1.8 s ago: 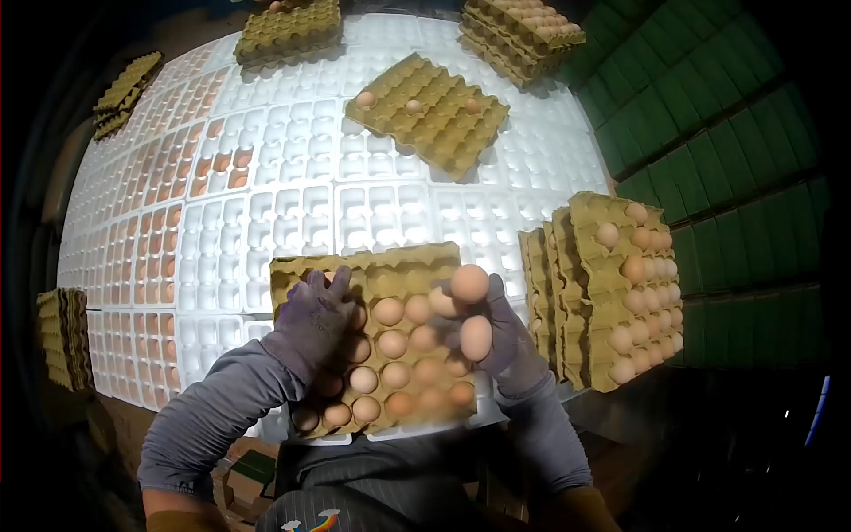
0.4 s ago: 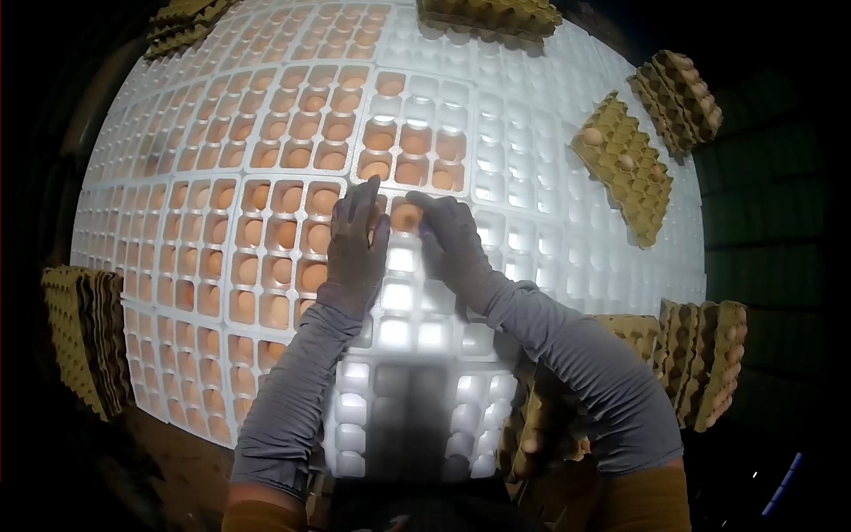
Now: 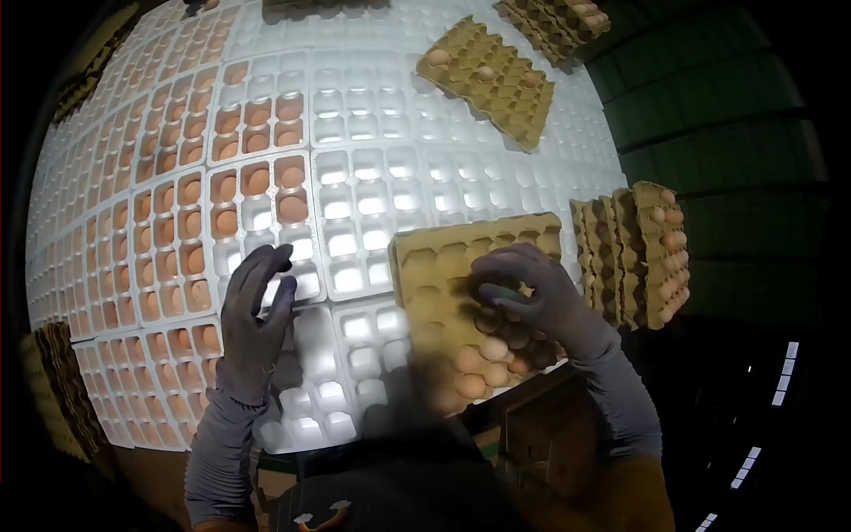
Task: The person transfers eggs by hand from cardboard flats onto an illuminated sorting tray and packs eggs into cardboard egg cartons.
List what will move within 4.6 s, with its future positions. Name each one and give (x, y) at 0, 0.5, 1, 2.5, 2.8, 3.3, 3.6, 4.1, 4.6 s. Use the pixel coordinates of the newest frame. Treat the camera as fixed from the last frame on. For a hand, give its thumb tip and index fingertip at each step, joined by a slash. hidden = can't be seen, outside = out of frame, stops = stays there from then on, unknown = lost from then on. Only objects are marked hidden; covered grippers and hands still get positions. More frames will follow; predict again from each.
handful of brown eggs: hidden (547, 328) (564, 359) (238, 213) hidden hidden hidden hidden hidden
handful of brown eggs: hidden (458, 384) (483, 377) (220, 284) (245, 256) hidden hidden hidden hidden
handful of brown eggs: hidden hidden hidden hidden hidden (556, 274) (569, 257) (588, 278) (566, 282)
handful of brown eggs: hidden hidden hidden hidden hidden hidden (521, 280) (514, 307) (500, 316)
left hand: (286, 289)/(282, 252) (452, 381)/(464, 355) (487, 376)/(475, 358) (243, 299)/(224, 271) (275, 263)/(258, 235) (492, 318)/(504, 296) (528, 287)/(528, 257) (527, 318)/(516, 296) (523, 349)/(523, 326)
right hand: (489, 289)/(478, 268) (534, 340)/(525, 336) (564, 385)/(552, 369) (227, 229)/(217, 207) (260, 205)/(251, 167) (560, 296)/(560, 274) (598, 256)/(580, 244) (608, 288)/(588, 269) (569, 304)/(570, 279)

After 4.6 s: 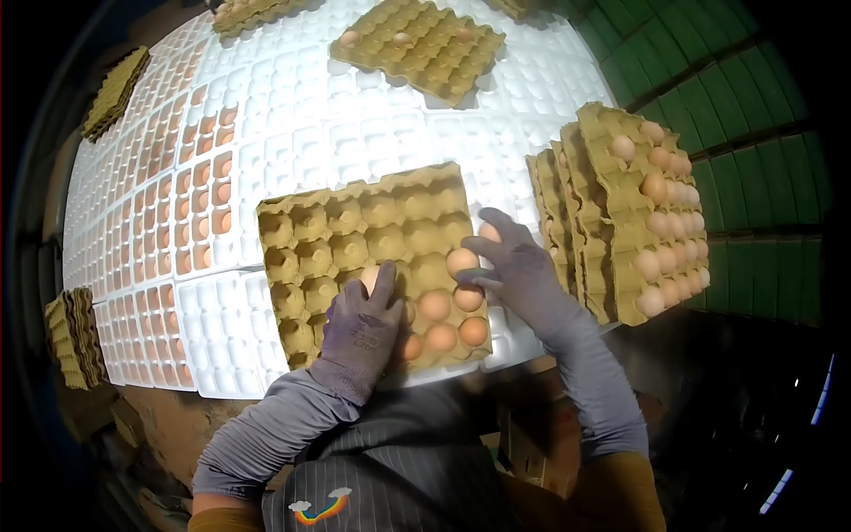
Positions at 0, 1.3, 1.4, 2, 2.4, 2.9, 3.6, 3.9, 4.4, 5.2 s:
handful of brown eggs: (479, 249) (211, 289) (217, 289) (227, 299) (227, 299) (227, 299) (227, 299) (227, 299) hidden hidden
handful of brown eggs: (378, 286) (183, 297) (180, 299) (189, 310) (189, 310) (189, 310) (189, 310) (189, 310) hidden hidden
handful of brown eggs: hidden hidden hidden hidden (467, 316) (480, 298) (492, 328) (303, 396) (216, 352) hidden
handful of brown eggs: hidden hidden hidden hidden (356, 350) (433, 308) (323, 383) (259, 410) (182, 359) hidden
left hand: (398, 327)/(396, 298) (187, 313)/(179, 286) (182, 315)/(169, 291) (304, 367)/(305, 344) (354, 350)/(358, 335) (441, 317)/(433, 284) (309, 370)/(358, 360) (249, 411)/(271, 400) (193, 381)/(182, 360) (289, 339)/(271, 297)
right hand: (470, 275)/(469, 241) (206, 304)/(196, 281) (211, 316)/(199, 288) (328, 401)/(326, 390) (465, 336)/(462, 302) (478, 314)/(476, 277) (477, 353)/(481, 318) (302, 422)/(289, 379) (211, 371)/(194, 356) (485, 287)/(498, 257)

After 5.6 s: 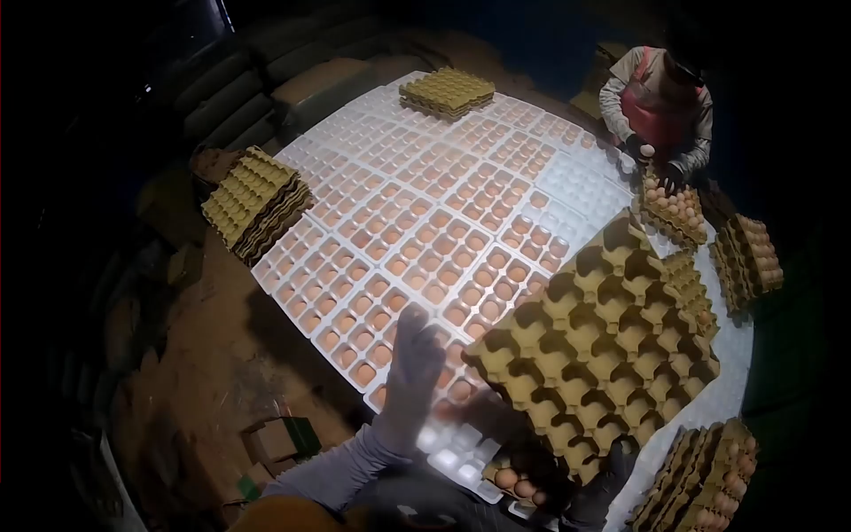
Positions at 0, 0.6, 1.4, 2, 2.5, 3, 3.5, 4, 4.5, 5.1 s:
cardboard egg flat: (598, 348) (240, 184) (247, 191) stops
cardboard egg flat: (525, 476) (525, 476) (569, 450) (591, 437) (399, 323) stops
handful of brown eggs: hidden hidden hidden hidden hidden (455, 289) (440, 283) (426, 275) (449, 303) (483, 462)
handful of brown eggs: hidden hidden hidden hidden hidden (380, 252) (381, 250) (366, 231) (367, 241) (390, 341)
left hand: (459, 368)/(427, 318) (214, 210)/(196, 205) (503, 382)/(508, 374) (553, 430)/(535, 399) (351, 283)/(354, 273) (373, 257)/(386, 244) (379, 255)/(393, 246) (377, 212)/(384, 223) (369, 242)/(381, 239) (376, 364)/(399, 340)
right hand: (578, 467)/(618, 442) (319, 331)/(343, 307) (626, 465)/(638, 460) (637, 465)/(645, 451) (437, 342)/(451, 333) (453, 294)/(459, 274) (433, 289)/(448, 281) (418, 277)/(427, 265) (445, 299)/(450, 291) (466, 463)/(487, 456)

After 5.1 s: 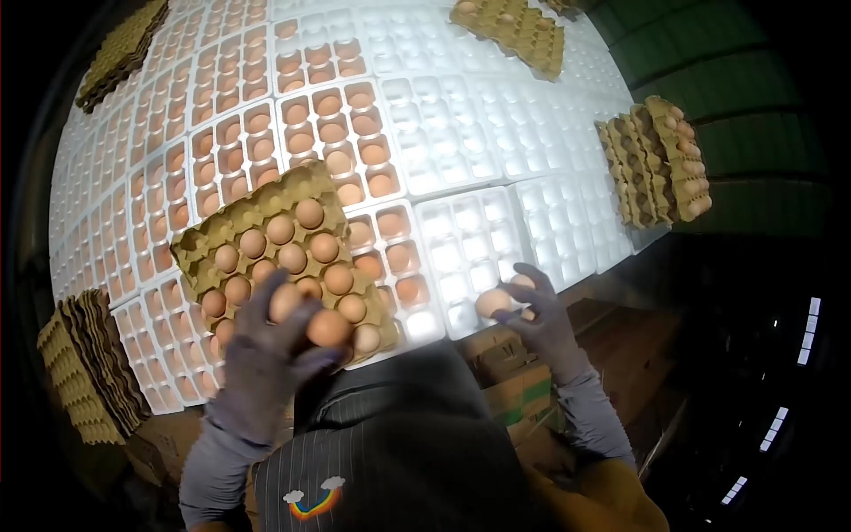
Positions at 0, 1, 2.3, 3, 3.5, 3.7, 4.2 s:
handful of brown eggs: (505, 298) (521, 279) hidden hidden hidden hidden hidden
handful of brown eggs: (306, 317) (473, 286) hidden hidden hidden hidden hidden
handful of brown eggs: hidden hidden (301, 186) (473, 277) (519, 227) (492, 235) hidden
handful of brown eggs: hidden hidden (242, 243) (356, 253) (490, 255) (482, 259) hidden
left hand: (326, 352)/(311, 304) (485, 276)/(483, 242) (248, 250)/(233, 227) (373, 285)/(357, 244) (510, 277)/(505, 246) (501, 263)/(486, 247) (449, 258)/(445, 223)
right hand: (497, 316)/(502, 290) (513, 270)/(506, 250) (304, 189)/(287, 187) (470, 309)/(464, 289) (520, 235)/(518, 208) (490, 244)/(483, 220) (461, 212)/(451, 184)

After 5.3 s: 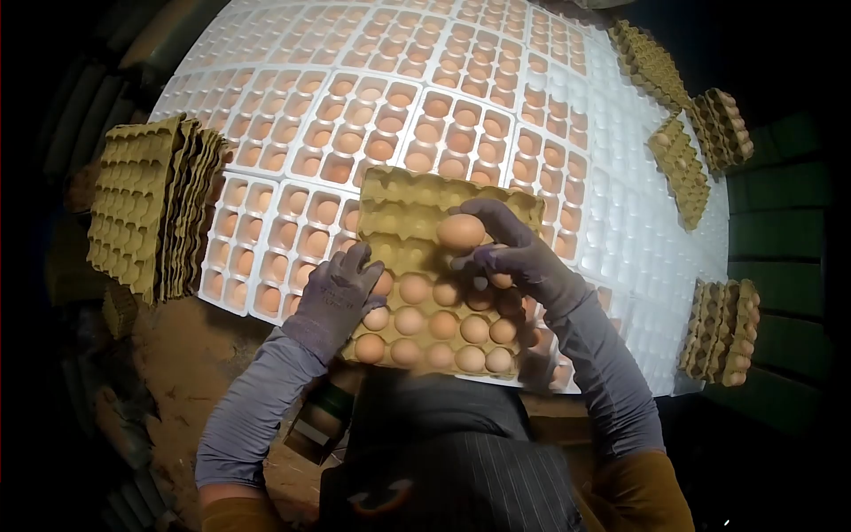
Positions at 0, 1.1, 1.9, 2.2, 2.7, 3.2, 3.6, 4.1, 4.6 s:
handful of brown eggs: (475, 246) (627, 311) (629, 251) (620, 261) (620, 261) (620, 261) (620, 261) (620, 261) hidden
handful of brown eggs: (372, 277) (573, 267) (596, 231) (594, 245) (594, 245) (594, 245) (594, 245) (594, 245) hidden
handful of brown eggs: hidden hidden hidden hidden (510, 329) (486, 311) (533, 330) (625, 317) (643, 215)
handful of brown eggs: hidden hidden hidden hidden (441, 278) (366, 307) (400, 304) (568, 256) (609, 202)
left hand: (376, 291)/(377, 262) (607, 291)/(611, 265) (627, 252)/(645, 226) (530, 316)/(535, 294) (430, 267)/(442, 272) (377, 328)/(375, 294) (405, 327)/(409, 302) (564, 284)/(572, 249) (614, 208)/(613, 193)
right hand: (467, 261)/(454, 242) (627, 325)/(642, 305) (640, 262)/(646, 238) (554, 320)/(552, 301) (512, 347)/(520, 319) (487, 341)/(480, 317) (539, 330)/(516, 297) (644, 315)/(615, 308) (636, 226)/(634, 210)

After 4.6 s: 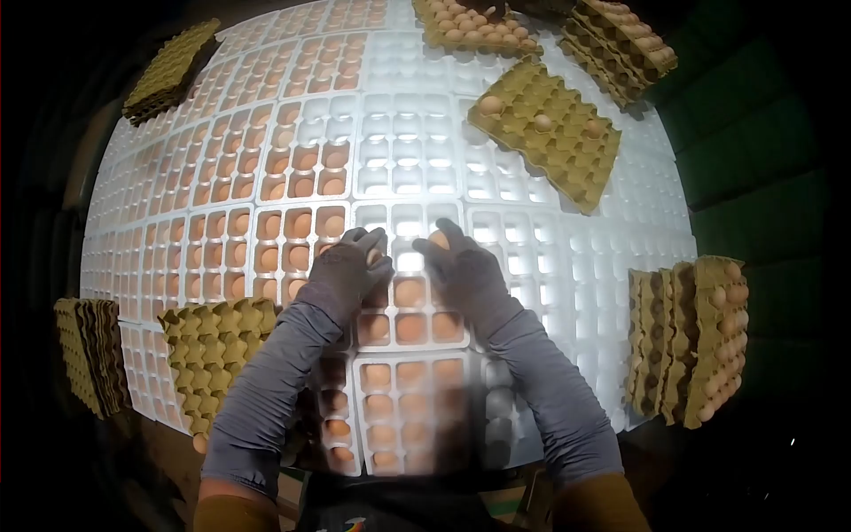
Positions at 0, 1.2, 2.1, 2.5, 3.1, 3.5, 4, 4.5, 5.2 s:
cardboard egg flat: (229, 372) (229, 372) (229, 372) (229, 372) (229, 372) (229, 372) (259, 375) (65, 352) hidden
handful of brown eggs: hidden (335, 442) (309, 409) (359, 397) (440, 167) (432, 173) (432, 173) hidden hidden
handful of brown eggs: hidden (224, 434) (259, 420) (246, 382) (367, 156) (394, 172) (394, 172) hidden hidden
left hand: (378, 259)/(379, 236) (204, 454)/(190, 432) (234, 460)/(231, 443) (223, 432)/(218, 399) (380, 155)/(380, 133) (419, 122)/(413, 101) (202, 413)/(191, 399) (85, 426)/(75, 422) (91, 357)/(81, 346)
right hand: (429, 266)/(419, 244) (244, 472)/(239, 453) (216, 457)/(222, 426) (295, 449)/(288, 420) (422, 181)/(419, 165) (443, 137)/(442, 110) (315, 428)/(321, 388) (179, 452)/(163, 401) (249, 494)/(253, 453)

